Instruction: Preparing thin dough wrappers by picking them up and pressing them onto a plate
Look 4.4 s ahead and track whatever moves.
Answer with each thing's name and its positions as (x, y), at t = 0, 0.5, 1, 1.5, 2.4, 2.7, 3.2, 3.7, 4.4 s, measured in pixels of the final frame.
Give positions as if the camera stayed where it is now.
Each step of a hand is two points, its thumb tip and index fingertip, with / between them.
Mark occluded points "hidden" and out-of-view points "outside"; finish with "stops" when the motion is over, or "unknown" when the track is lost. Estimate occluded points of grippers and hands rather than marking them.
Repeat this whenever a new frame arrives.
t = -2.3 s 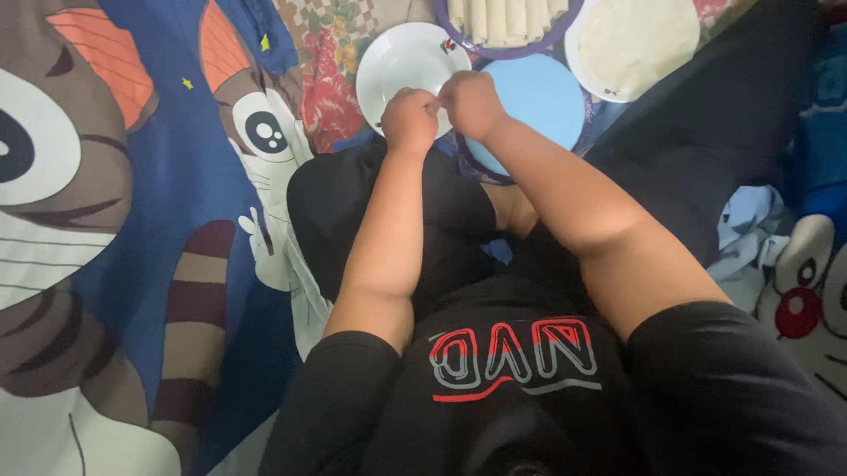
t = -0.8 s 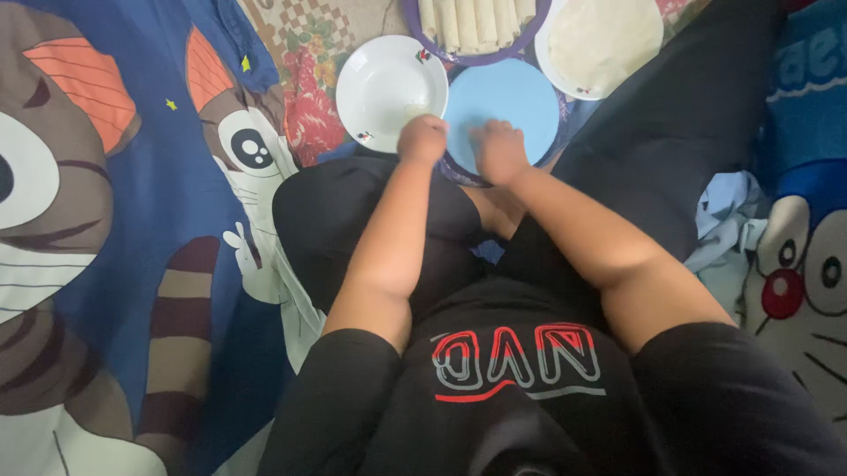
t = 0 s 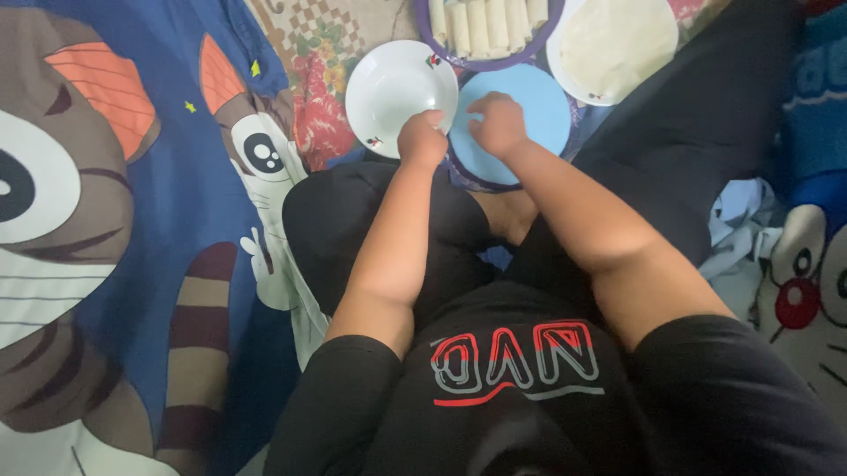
thin round dough wrapper: (618, 42) (618, 42) (617, 33) (613, 34) (505, 113) (510, 114) (513, 108) (511, 106) (482, 92)
stack of dough wrappers: (618, 46) (618, 46) (618, 46) (618, 46) (618, 46) (618, 46) (618, 44) (616, 45) (573, 70)
left hand: (438, 130)/(440, 112) (501, 148)/(494, 152) (492, 145)/(490, 143) (498, 144)/(493, 141) (479, 127)/(470, 123) (480, 132)/(474, 126) (480, 127)/(474, 120) (478, 126)/(470, 118) (453, 104)/(448, 96)
right hand: (473, 121)/(467, 109) (583, 97)/(587, 88) (576, 85)/(587, 89) (569, 82)/(570, 77) (527, 111)/(529, 94) (559, 83)/(578, 69) (561, 80)/(568, 81) (572, 82)/(579, 83) (548, 99)/(546, 99)

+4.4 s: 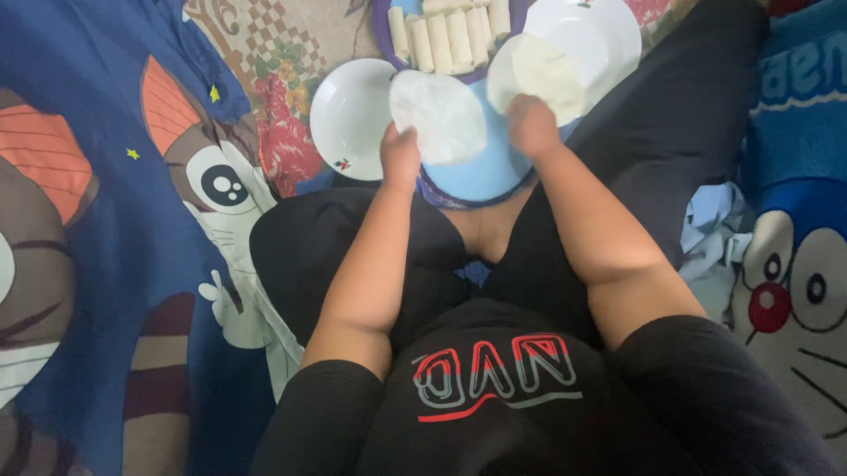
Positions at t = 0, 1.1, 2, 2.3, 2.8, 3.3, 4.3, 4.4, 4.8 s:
thin round dough wrapper: (438, 116) (471, 127) (480, 121) (479, 121) (483, 124) (482, 123) stops
stack of dough wrappers: (536, 79) (490, 116) (583, 44) stops
left hand: (414, 124)/(409, 115) (450, 136)/(454, 118) (459, 166)/(465, 150) (456, 163)/(458, 145) (449, 173)/(457, 158) (442, 167)/(448, 146) (435, 171)/(448, 146) (436, 169)/(448, 147) (451, 165)/(452, 151)
right hand: (514, 109)/(512, 109) (520, 115)/(530, 80) (493, 172)/(489, 158) (509, 148)/(502, 136) (507, 159)/(502, 144) (511, 145)/(509, 117) (485, 172)/(481, 149) (493, 163)/(491, 141) (497, 158)/(493, 128)

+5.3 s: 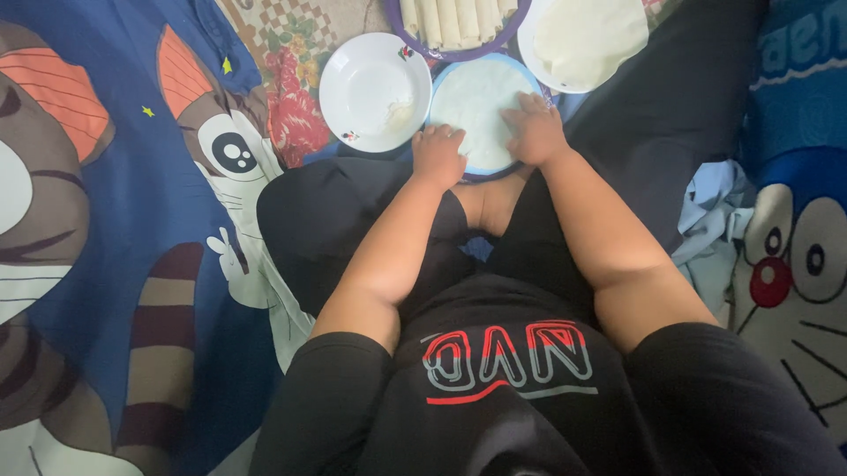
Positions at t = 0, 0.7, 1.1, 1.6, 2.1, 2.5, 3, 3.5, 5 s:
left hand: (463, 157)/(463, 134) (473, 159)/(469, 141) (475, 156)/(471, 141) (475, 159)/(472, 134) (472, 155)/(471, 132) (473, 160)/(473, 147) (391, 102)/(386, 107) (393, 120)/(384, 106) (432, 85)/(435, 92)
right hand: (508, 146)/(502, 113) (493, 154)/(497, 131) (492, 157)/(497, 137) (489, 160)/(496, 131) (485, 155)/(492, 127) (486, 151)/(494, 126) (453, 115)/(458, 114) (411, 118)/(411, 113) (439, 98)/(437, 91)

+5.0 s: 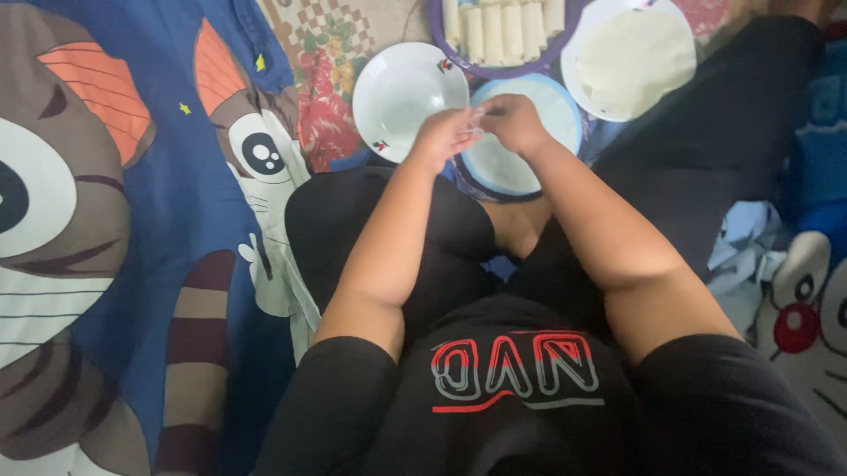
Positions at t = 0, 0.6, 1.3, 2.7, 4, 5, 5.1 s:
left hand: (472, 108)/(473, 113) (511, 155)/(511, 146) (505, 156)/(513, 147) (511, 161)/(510, 163) (509, 155)/(504, 163) (437, 107)/(434, 115) (429, 107)/(430, 111)
right hand: (479, 121)/(477, 113) (528, 152)/(529, 149) (533, 157)/(526, 151) (520, 155)/(523, 152) (527, 158)/(526, 156) (487, 132)/(493, 132) (478, 130)/(481, 127)

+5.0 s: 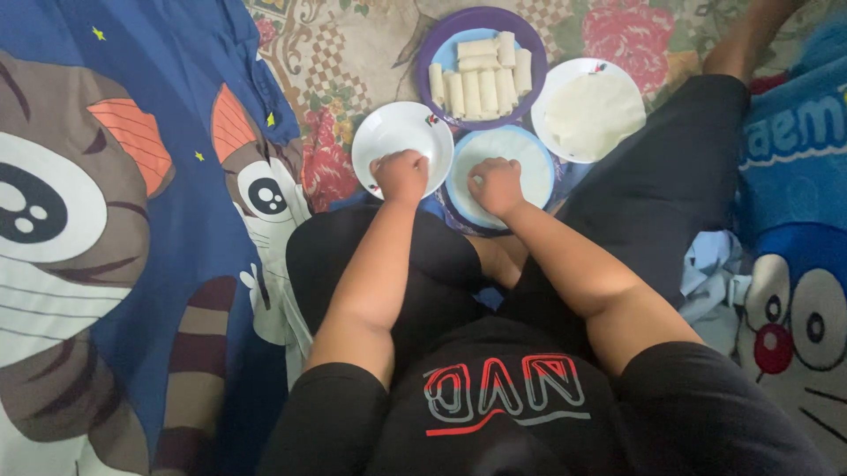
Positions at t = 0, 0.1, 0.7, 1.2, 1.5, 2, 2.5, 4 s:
left hand: (421, 158)/(419, 164) (415, 158)/(416, 162) (418, 171)/(413, 170) (419, 167)/(412, 163) (417, 175)/(418, 174) (400, 150)/(403, 153) (452, 142)/(448, 141) (486, 173)/(485, 179)
right hand: (466, 178)/(471, 179) (458, 177)/(461, 175) (428, 172)/(428, 166) (425, 168)/(429, 173) (418, 169)/(428, 173) (416, 158)/(419, 160) (447, 149)/(443, 143) (512, 167)/(510, 165)

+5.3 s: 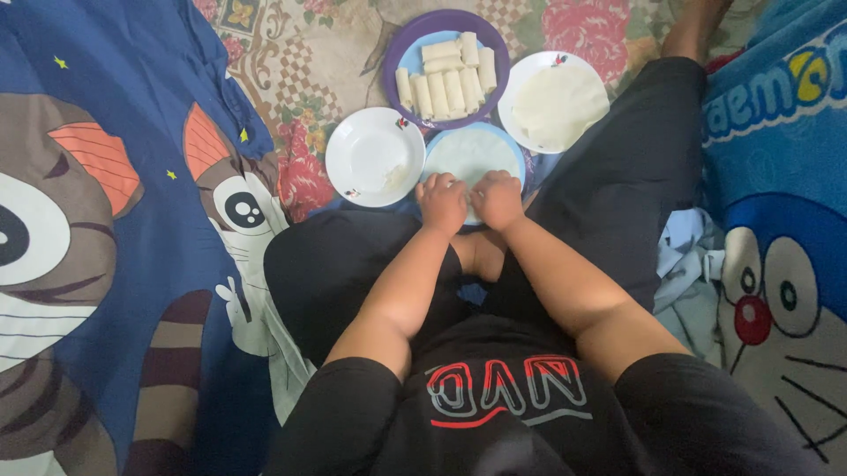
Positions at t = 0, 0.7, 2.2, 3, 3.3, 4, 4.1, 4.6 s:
left hand: (461, 190)/(462, 194) (464, 195)/(462, 196) (464, 197)/(458, 201) (465, 191)/(458, 202) (463, 188)/(459, 203) (429, 186)/(432, 181) (402, 173)/(402, 173) (382, 171)/(377, 159)
right hand: (470, 193)/(477, 193) (471, 195)/(478, 193) (468, 195)/(477, 194) (470, 192)/(477, 190) (471, 189)/(478, 191) (464, 184)/(463, 171) (455, 182)/(454, 170) (404, 171)/(404, 164)

